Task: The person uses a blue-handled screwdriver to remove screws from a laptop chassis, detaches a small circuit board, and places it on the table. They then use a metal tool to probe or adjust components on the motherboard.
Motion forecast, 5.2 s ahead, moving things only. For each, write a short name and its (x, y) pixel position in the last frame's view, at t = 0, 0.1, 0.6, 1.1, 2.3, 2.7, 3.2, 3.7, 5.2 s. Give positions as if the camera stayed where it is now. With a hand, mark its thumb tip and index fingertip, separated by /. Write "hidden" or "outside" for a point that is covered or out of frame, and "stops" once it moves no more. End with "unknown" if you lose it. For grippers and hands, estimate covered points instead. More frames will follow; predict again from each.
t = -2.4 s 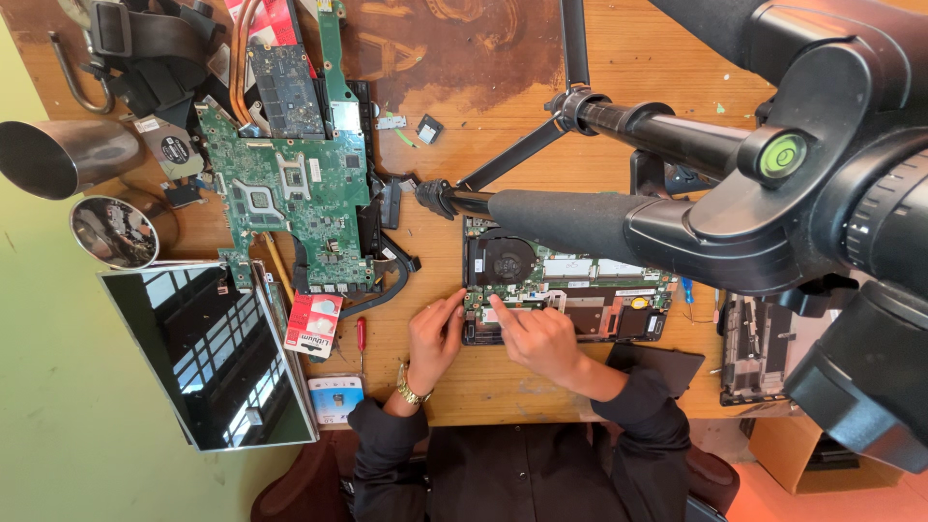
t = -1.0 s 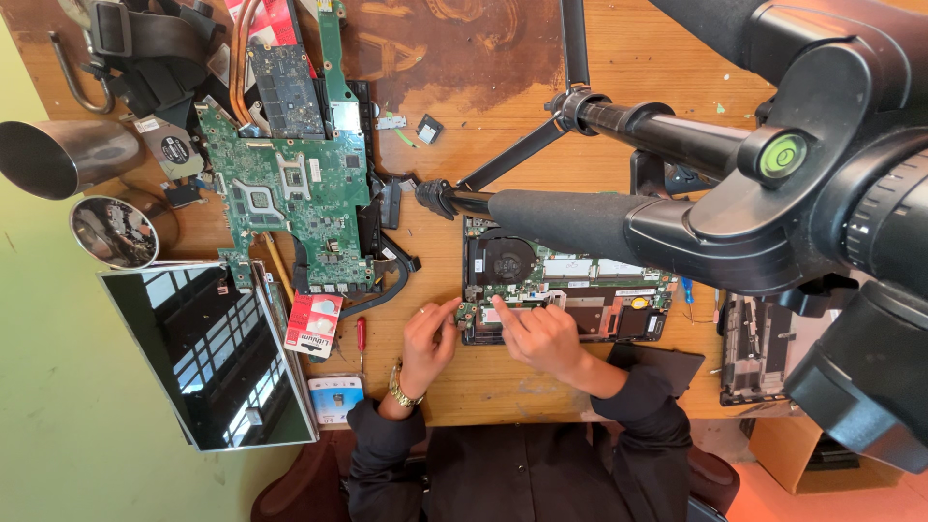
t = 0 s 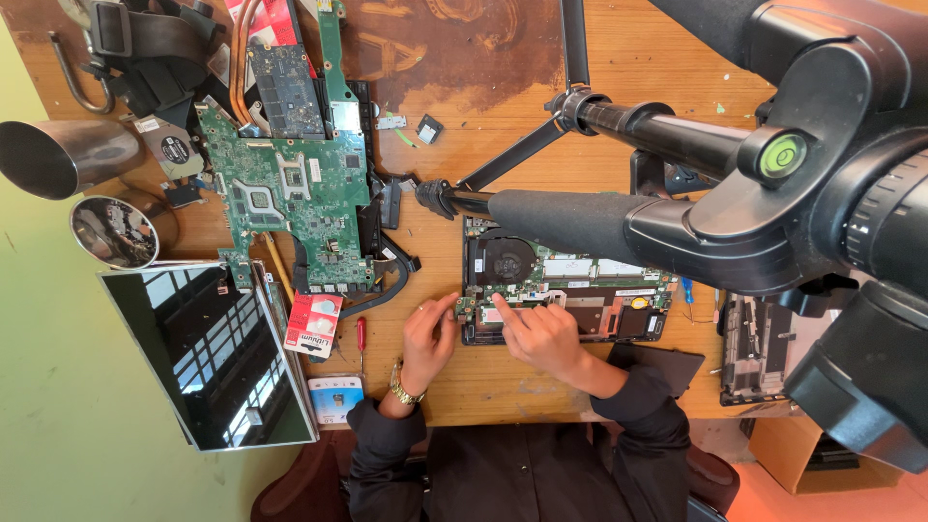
small green circuit board: (468, 306) (468, 304) (493, 322) (494, 323) (482, 298) stops
left hand: (447, 311)/(454, 292) (451, 309)/(454, 290) (480, 334)/(486, 326) (480, 333)/(479, 319) (477, 312)/(467, 305) (477, 312)/(470, 305) (474, 312)/(470, 301) (475, 311)/(470, 300) (498, 322)/(483, 295)
right hand: (512, 319)/(495, 292) (513, 317)/(496, 293) (494, 335)/(494, 311) (507, 320)/(502, 311) (508, 304)/(498, 293) stops

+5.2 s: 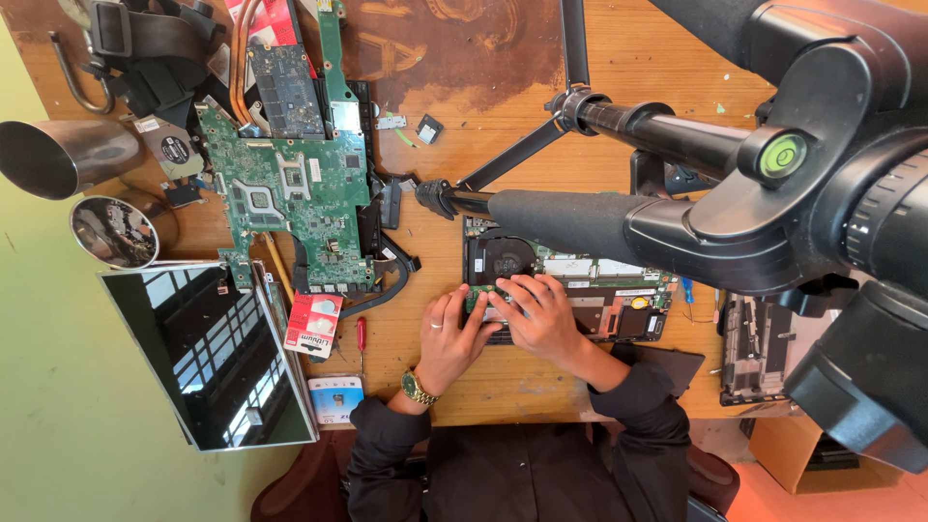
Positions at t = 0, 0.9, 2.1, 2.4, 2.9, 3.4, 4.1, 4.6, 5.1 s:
small green circuit board: (476, 297) hidden hidden hidden hidden hidden (479, 297) (479, 298) (571, 350)
blue-handled screwdriver: (687, 293) (687, 288) (501, 319) (496, 313) (514, 338) (647, 331) (669, 306) (684, 289) (684, 287)
left hand: (498, 323)/(483, 295) (505, 323)/(494, 295) (490, 325)/(488, 297) (489, 325)/(487, 302) (496, 322)/(489, 295) (496, 322)/(489, 295) (479, 306)/(463, 289) (474, 309)/(468, 301) (563, 364)/(557, 356)
right hand: (509, 308)/(493, 292) (691, 296)/(704, 294) (495, 326)/(492, 320) (495, 321)/(489, 315) (518, 346)/(508, 340) (657, 341)/(644, 329) (698, 267)/(704, 254) (704, 267)/(710, 253) (607, 378)/(609, 342)

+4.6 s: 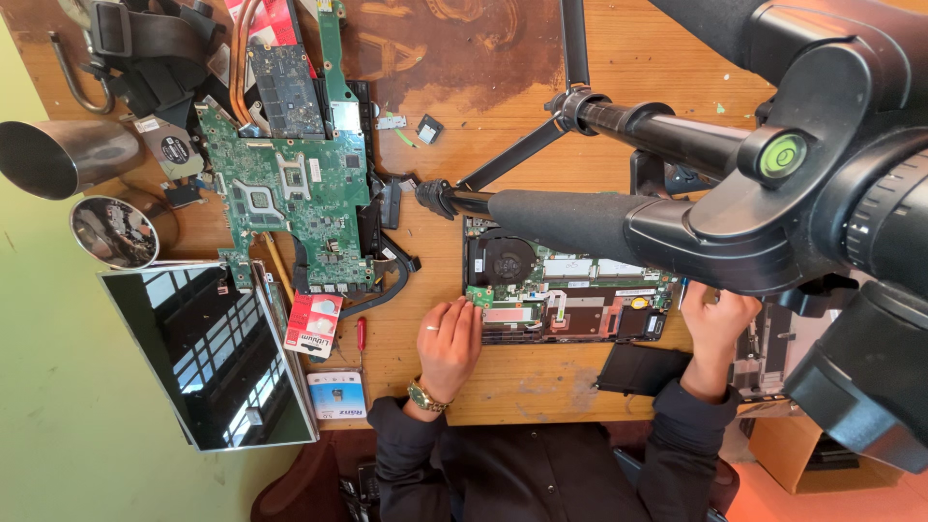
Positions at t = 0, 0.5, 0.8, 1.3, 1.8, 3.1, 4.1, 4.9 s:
small green circuit board: (480, 297) (571, 349) (615, 364) (632, 356) hidden hidden (634, 353) (634, 353)
left hand: (475, 308)/(469, 300) (564, 363)/(558, 355) (600, 369)/(589, 357) (476, 282)/(472, 268) (490, 283)/(489, 259) (490, 278)/(487, 256) (491, 277)/(486, 255) (500, 289)/(484, 253)
right hand: (704, 266)/(710, 252) (608, 377)/(610, 341) (626, 361)/(630, 353) (638, 356)/(645, 348) (540, 301)/(521, 292) (526, 290)/(522, 279) (527, 308)/(516, 294) (532, 299)/(520, 286)

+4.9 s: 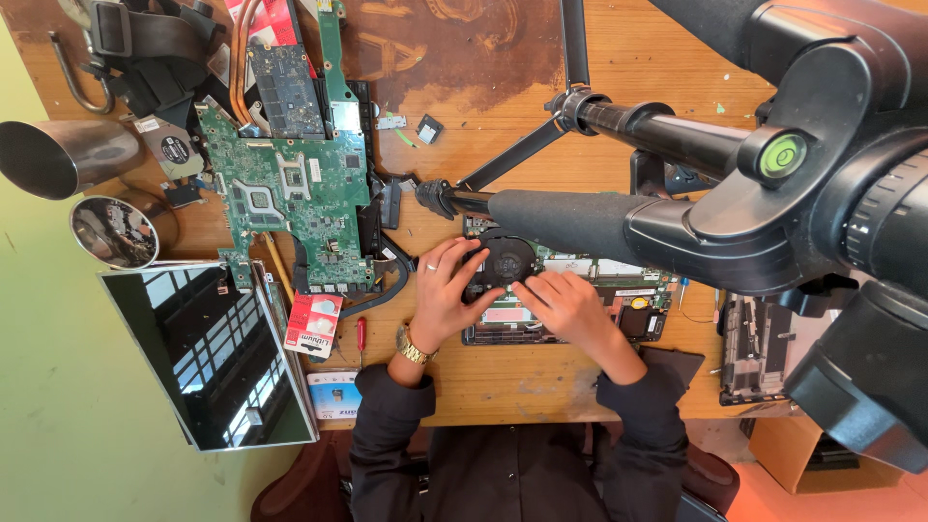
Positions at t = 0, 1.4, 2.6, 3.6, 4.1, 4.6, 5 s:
blue-handled screwdriver: (684, 287) (684, 287) (684, 287) (622, 292) (590, 294) (555, 285) (555, 279)
left hand: (499, 289)/(484, 253) (498, 287)/(484, 252) (471, 339)/(446, 311) (491, 319)/(459, 311) (489, 298)/(482, 296) (536, 270)/(539, 261) (542, 272)/(542, 267)
right hand: (532, 299)/(519, 286) (529, 289)/(518, 281) (537, 315)/(556, 302) (689, 273)/(702, 269) (590, 295)/(596, 301) (549, 288)/(551, 289) (551, 282)/(554, 283)

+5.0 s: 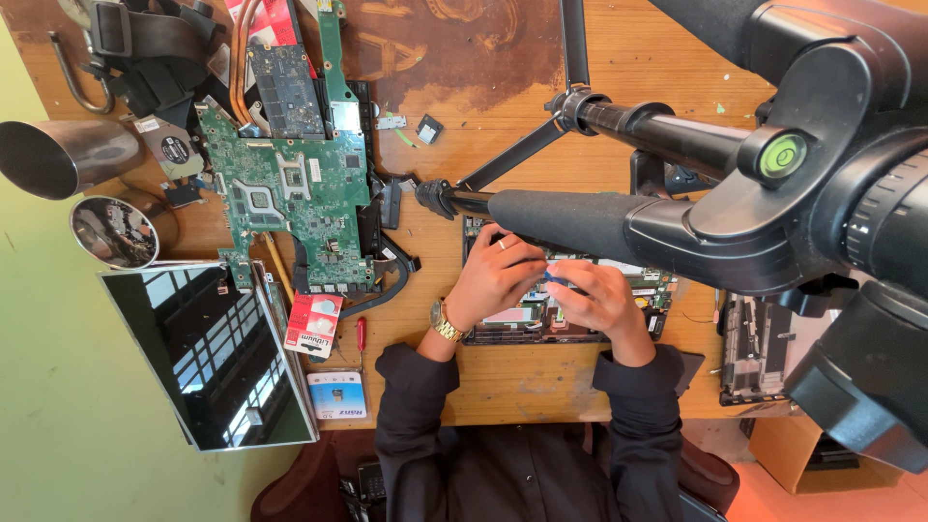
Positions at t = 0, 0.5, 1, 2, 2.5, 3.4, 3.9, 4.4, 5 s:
right hand: (551, 283)/(554, 284) (549, 279)/(551, 283) (552, 281)/(554, 282) (547, 289)/(552, 284) (549, 291)/(553, 283) (551, 290)/(553, 274) (544, 300)/(547, 280) (540, 279)/(539, 273) (544, 293)/(548, 273)

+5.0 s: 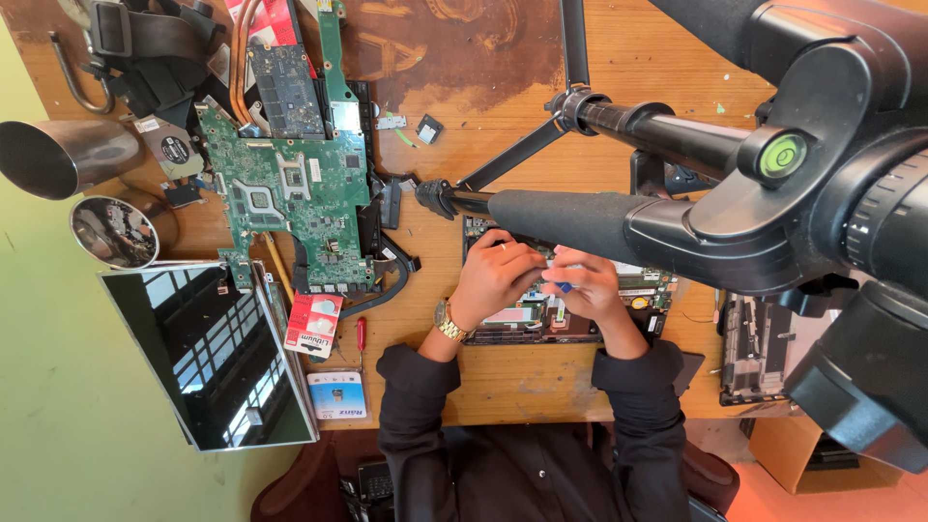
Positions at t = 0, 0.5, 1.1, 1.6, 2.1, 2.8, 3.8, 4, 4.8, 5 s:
right hand: (544, 293)/(549, 273) (555, 282)/(550, 267) (543, 283)/(552, 265) (549, 279)/(552, 269) (547, 273)/(556, 263) (534, 284)/(548, 267) (546, 288)/(546, 281) (548, 280)/(544, 269) (547, 280)/(542, 271) (543, 290)/(542, 281)

